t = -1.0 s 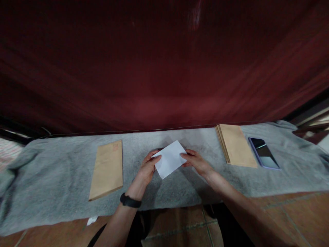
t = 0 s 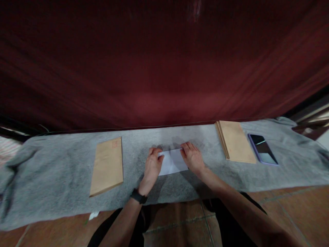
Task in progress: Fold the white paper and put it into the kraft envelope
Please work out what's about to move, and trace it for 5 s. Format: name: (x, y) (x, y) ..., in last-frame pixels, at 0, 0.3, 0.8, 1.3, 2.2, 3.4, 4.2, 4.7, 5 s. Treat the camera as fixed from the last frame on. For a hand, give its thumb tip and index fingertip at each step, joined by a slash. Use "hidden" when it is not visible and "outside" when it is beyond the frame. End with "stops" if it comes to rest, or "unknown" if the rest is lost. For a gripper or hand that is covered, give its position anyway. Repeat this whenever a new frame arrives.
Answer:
folded white paper: (172, 161) (172, 161) (171, 162) (171, 162) (172, 161) (171, 161) (169, 149) (170, 158) (171, 158)
left hand: (162, 157)/(163, 153) (162, 157)/(163, 154) (173, 158)/(176, 152) (181, 164)/(176, 152) (172, 167)/(164, 154) (188, 180)/(184, 163) (154, 157)/(152, 142) (182, 175)/(182, 161) (179, 169)/(176, 156)
right hand: (182, 151)/(179, 148) (175, 164)/(174, 153) (179, 165)/(178, 153) (183, 164)/(179, 153) (182, 164)/(180, 153) (185, 157)/(180, 148) (186, 152)/(181, 154) (185, 163)/(183, 164) (183, 162)/(178, 152)

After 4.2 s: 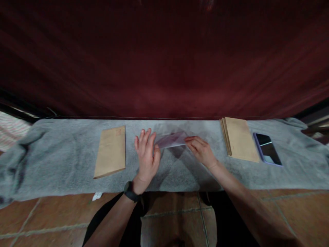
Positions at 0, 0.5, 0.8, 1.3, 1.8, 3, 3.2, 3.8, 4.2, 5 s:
folded white paper: (171, 141) (172, 150) (172, 150) (173, 150) (173, 151) (179, 140) (178, 145) (179, 150) stops
left hand: (157, 146)/(155, 131) (183, 167)/(183, 154) (179, 161)/(178, 149) (170, 157)/(162, 145) (163, 151)/(160, 141) (171, 150)/(168, 140) (169, 151)/(165, 137) (167, 149)/(167, 138) (186, 172)/(180, 154) (184, 174)/(178, 157)
right hand: (188, 144)/(184, 146) (186, 156)/(184, 157) (184, 155)/(180, 145) (185, 157)/(182, 144) (185, 157)/(182, 145) (185, 141)/(180, 142) (189, 143)/(188, 142) (187, 154)/(188, 155) (188, 155)/(189, 157) (176, 160)/(173, 149)

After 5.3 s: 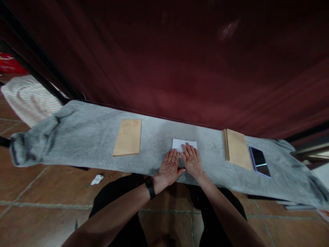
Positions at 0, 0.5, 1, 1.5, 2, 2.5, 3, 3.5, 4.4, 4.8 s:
folded white paper: (185, 149) (185, 148) (186, 149) (186, 149) (186, 149) (186, 149) (186, 149) (186, 149) (189, 144) (187, 142)
kraft envelope: (127, 137) (127, 137) (127, 137) (130, 136) (143, 132) (166, 137) (171, 144) (167, 150) (153, 146) (153, 144)
left hand: (184, 169)/(179, 154) (179, 153)/(175, 143) (179, 154)/(178, 144) (137, 142)/(122, 135) (139, 134)/(137, 131) (164, 142)/(163, 139) (175, 161)/(174, 142) (171, 159)/(177, 140) (155, 154)/(161, 134) (157, 153)/(162, 132)
right hand: (183, 156)/(183, 147) (182, 154)/(183, 146) (182, 154)/(183, 146) (182, 154)/(182, 146) (179, 150)/(176, 145) (179, 148)/(176, 145) (187, 149)/(184, 148) (184, 150)/(182, 146) (197, 144)/(197, 145) (196, 143)/(196, 145)

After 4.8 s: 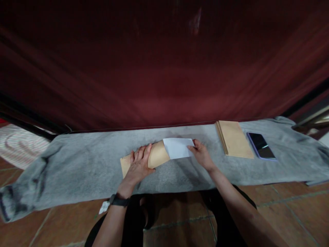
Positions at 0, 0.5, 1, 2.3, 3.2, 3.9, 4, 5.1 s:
kraft envelope: (145, 159) (150, 157) (160, 158) (170, 149) (171, 151) stops
left hand: (152, 167)/(151, 145) (156, 167)/(154, 144) (166, 168)/(166, 145) (174, 164)/(187, 155) (188, 178)/(192, 169) (181, 173)/(184, 166) (181, 165)/(183, 156) unknown
right hand: (188, 146)/(189, 148) (186, 149)/(187, 150) (177, 155)/(176, 156) (186, 153)/(184, 152) (192, 159)/(186, 156) (183, 166)/(179, 159) (181, 168)/(178, 158) (178, 173)/(179, 157)

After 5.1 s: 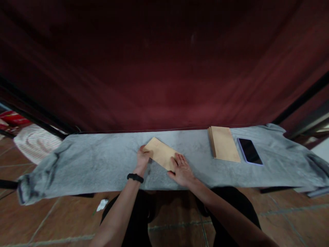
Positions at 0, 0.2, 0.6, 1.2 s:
kraft envelope: (163, 154) (165, 149) (181, 143) (220, 133)
right hand: (169, 173)/(171, 158) (171, 171)/(171, 156) (189, 158)/(185, 153) (226, 148)/(227, 147)

